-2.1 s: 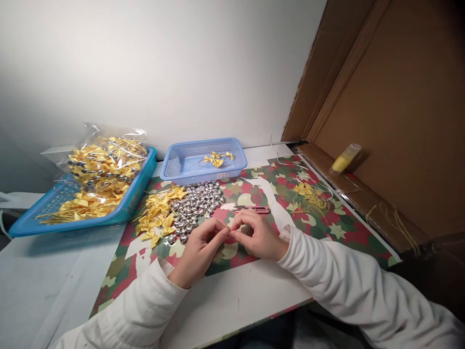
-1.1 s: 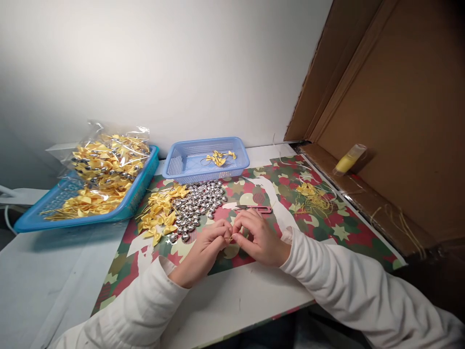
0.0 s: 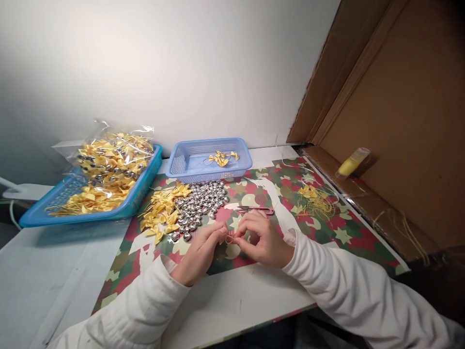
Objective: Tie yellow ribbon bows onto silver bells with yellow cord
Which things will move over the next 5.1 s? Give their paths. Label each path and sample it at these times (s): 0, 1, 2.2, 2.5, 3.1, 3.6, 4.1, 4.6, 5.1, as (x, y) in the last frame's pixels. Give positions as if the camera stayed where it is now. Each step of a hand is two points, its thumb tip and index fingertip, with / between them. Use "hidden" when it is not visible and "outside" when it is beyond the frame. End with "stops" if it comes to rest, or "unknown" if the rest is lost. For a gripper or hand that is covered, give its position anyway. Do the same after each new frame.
left hand: (227, 228)/(219, 244) (232, 229)/(224, 247) (224, 225)/(218, 242) (227, 228)/(221, 244) (227, 227)/(219, 243) (223, 224)/(213, 239) (222, 223)/(213, 238) (221, 221)/(213, 238) (219, 220)/(210, 237)
right hand: (236, 239)/(240, 244) (232, 236)/(234, 248) (230, 257)/(234, 256) (233, 246)/(234, 249) (238, 241)/(239, 255) (238, 241)/(239, 255) (239, 238)/(235, 255) (243, 248)/(236, 258) (240, 247)/(233, 259)

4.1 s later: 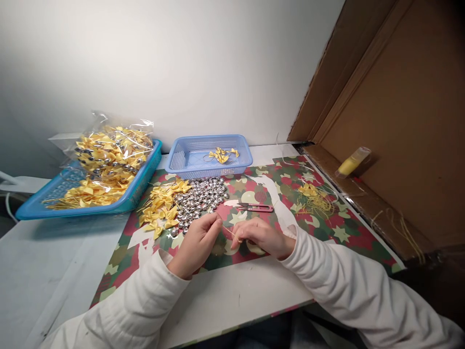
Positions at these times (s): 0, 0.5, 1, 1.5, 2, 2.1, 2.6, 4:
thin yellow thread: (227, 230) (226, 229) (225, 229) (223, 230) (223, 230) (223, 230) (224, 230) (238, 226)
left hand: (222, 219)/(212, 234) (220, 217)/(212, 234) (218, 216)/(209, 233) (216, 215)/(208, 231) (214, 214)/(206, 231) (214, 214)/(207, 231) (217, 216)/(210, 233) (241, 231)/(245, 234)
right hand: (238, 234)/(234, 251) (242, 244)/(235, 254) (239, 243)/(232, 255) (237, 246)/(230, 258) (235, 247)/(229, 260) (235, 248)/(229, 261) (235, 247)/(229, 260) (243, 227)/(240, 230)

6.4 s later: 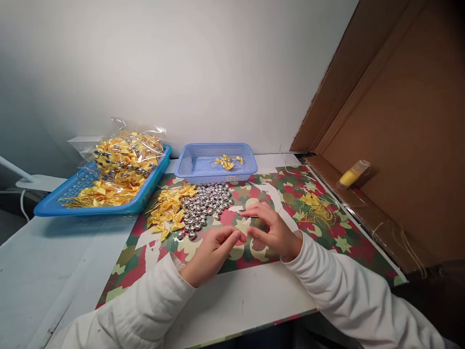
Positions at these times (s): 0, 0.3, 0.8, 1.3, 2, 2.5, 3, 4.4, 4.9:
thin yellow thread: (242, 236) (245, 232) (240, 242) (256, 225) (252, 228) (250, 230) (243, 235) stops
yellow ribbon bow: hidden hidden hidden (177, 214) (197, 209) (226, 233) (234, 234) (238, 233) (238, 234)
left hand: (243, 231)/(244, 245) (242, 233)/(242, 248) (267, 289)/(261, 292) (183, 216)/(177, 219) (207, 213)/(201, 212) (231, 238)/(233, 231) (236, 238)/(234, 225) (238, 242)/(236, 226) (237, 242)/(236, 226)
right hand: (246, 226)/(243, 219) (251, 223)/(251, 228) (238, 238)/(235, 247) (265, 209)/(271, 223) (253, 221)/(255, 232) (253, 228)/(249, 228) (244, 236)/(242, 238) stops

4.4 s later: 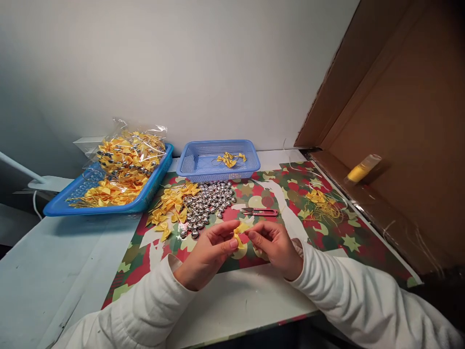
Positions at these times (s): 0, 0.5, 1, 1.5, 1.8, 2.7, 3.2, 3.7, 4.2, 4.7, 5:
yellow ribbon bow: (240, 233) (241, 233) (241, 234) (242, 234) (242, 234) (242, 234) (242, 237) (245, 241) (243, 235) stops
left hand: (239, 242)/(238, 225) (239, 242)/(238, 225) (241, 243)/(240, 225) (240, 243)/(239, 224) (240, 243)/(240, 225) (240, 243)/(240, 225) (242, 245)/(243, 227) (245, 249)/(247, 230) (245, 243)/(246, 226) (248, 243)/(249, 229) (248, 242)/(249, 229)

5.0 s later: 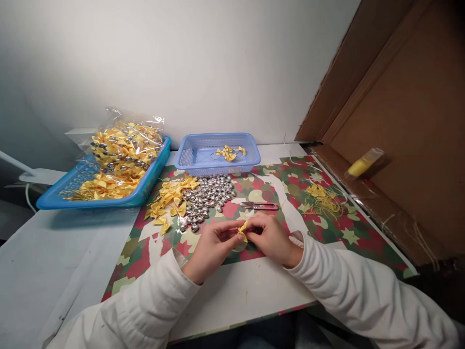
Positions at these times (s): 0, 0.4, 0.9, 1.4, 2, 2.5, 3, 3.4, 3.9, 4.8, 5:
left hand: (248, 235)/(249, 222) (248, 235)/(249, 221) (249, 235)/(250, 222) (239, 229)/(238, 213) (240, 233)/(238, 221) (242, 238)/(241, 222) (242, 238)/(241, 222) (245, 240)/(245, 223) (245, 240)/(246, 226) (246, 234)/(246, 221) (244, 234)/(243, 220)
right hand: (245, 232)/(239, 235) (245, 232)/(239, 235) (244, 232)/(239, 236) (246, 227)/(245, 234) (249, 233)/(245, 239) (251, 234)/(246, 240) (251, 234)/(246, 241) (249, 234)/(248, 244) (246, 234)/(246, 243) (246, 226)/(244, 235) (245, 227)/(242, 235)

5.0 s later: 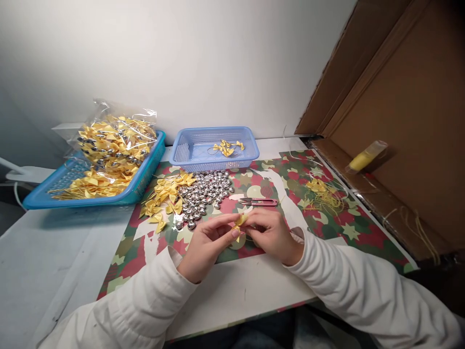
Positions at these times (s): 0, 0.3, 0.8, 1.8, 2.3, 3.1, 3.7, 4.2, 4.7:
right hand: (243, 224)/(240, 232) (245, 227)/(240, 231) (248, 234)/(242, 238) (247, 233)/(242, 241) (245, 235)/(244, 242) (245, 234)/(243, 242) (239, 231)/(239, 237) (239, 225)/(236, 233) (239, 225)/(237, 234)

